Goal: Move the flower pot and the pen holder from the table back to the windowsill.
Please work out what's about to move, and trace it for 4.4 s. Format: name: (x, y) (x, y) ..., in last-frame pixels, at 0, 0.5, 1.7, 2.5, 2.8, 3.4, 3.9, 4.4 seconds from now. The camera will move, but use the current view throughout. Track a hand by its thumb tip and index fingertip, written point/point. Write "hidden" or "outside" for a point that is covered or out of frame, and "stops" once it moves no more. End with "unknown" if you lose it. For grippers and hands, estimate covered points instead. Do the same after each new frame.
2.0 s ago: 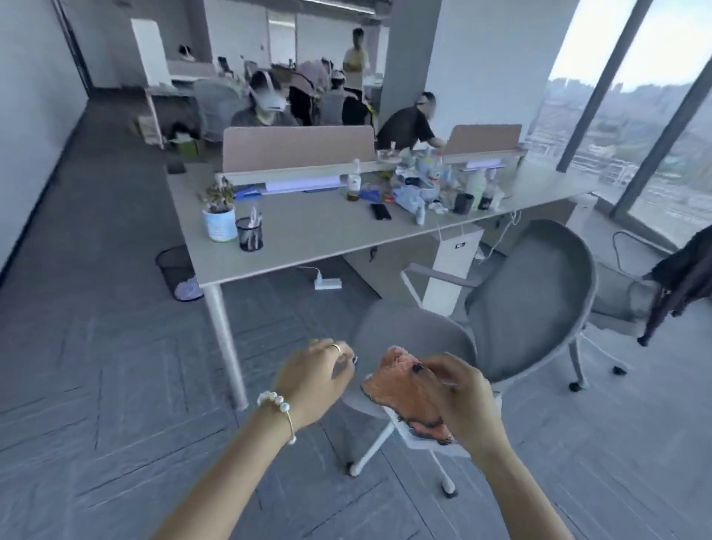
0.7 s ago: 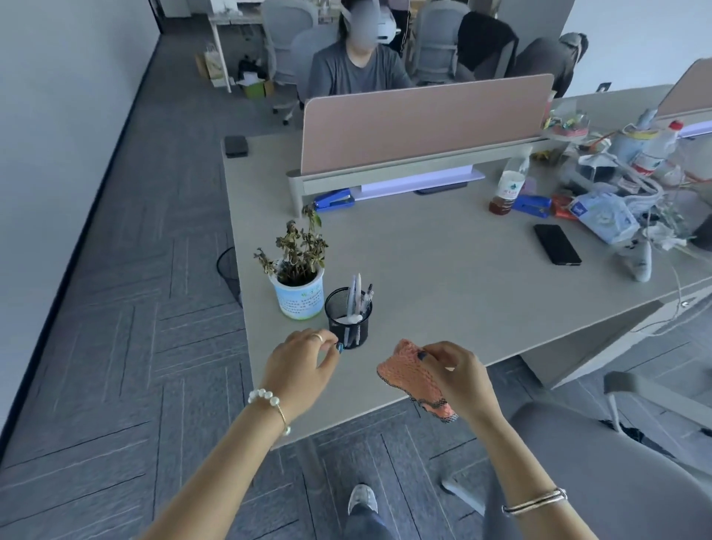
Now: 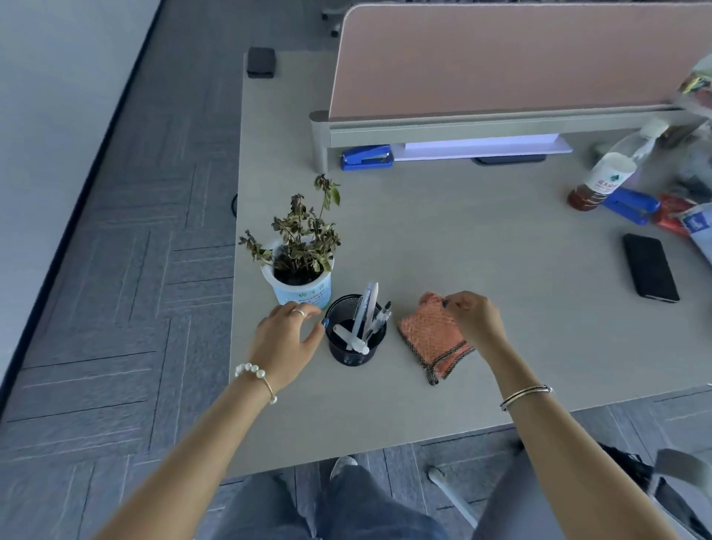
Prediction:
light blue flower pot with wilted plant: (299, 276) (297, 276) (308, 253) (403, 311) (530, 485) hidden hidden hidden
black mesh pen holder with pens: (355, 330) (355, 330) (361, 304) (456, 423) outside hidden hidden hidden
left hand: (321, 320)/(317, 314) (308, 312)/(263, 270) (316, 279)/(301, 244) (389, 368)/(390, 285) outside/(519, 451) unknown
right hand: (449, 304)/(443, 303) (352, 376)/(392, 325) (312, 302)/(358, 282) (392, 400)/(461, 424) outside unknown

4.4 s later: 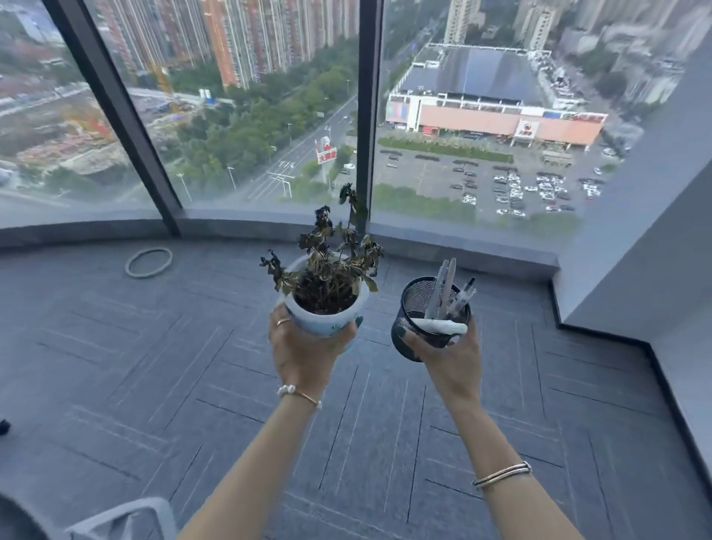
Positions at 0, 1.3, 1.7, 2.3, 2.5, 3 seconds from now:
light blue flower pot with wilted plant: (326, 297) (449, 158) (438, 122) (418, 137) (417, 141) (385, 191)
black mesh pen holder with pens: (432, 318) (507, 174) (494, 143) (468, 149) (461, 155) (446, 198)
left hand: (358, 322)/(301, 295) (467, 167)/(432, 160) (456, 128)/(427, 125) (434, 147)/(413, 135) (432, 153)/(413, 131) (403, 200)/(378, 190)
right hand: (399, 330)/(439, 304) (491, 176)/(510, 171) (477, 143)/(493, 146) (452, 154)/(478, 140) (445, 161)/(469, 147) (429, 205)/(460, 187)

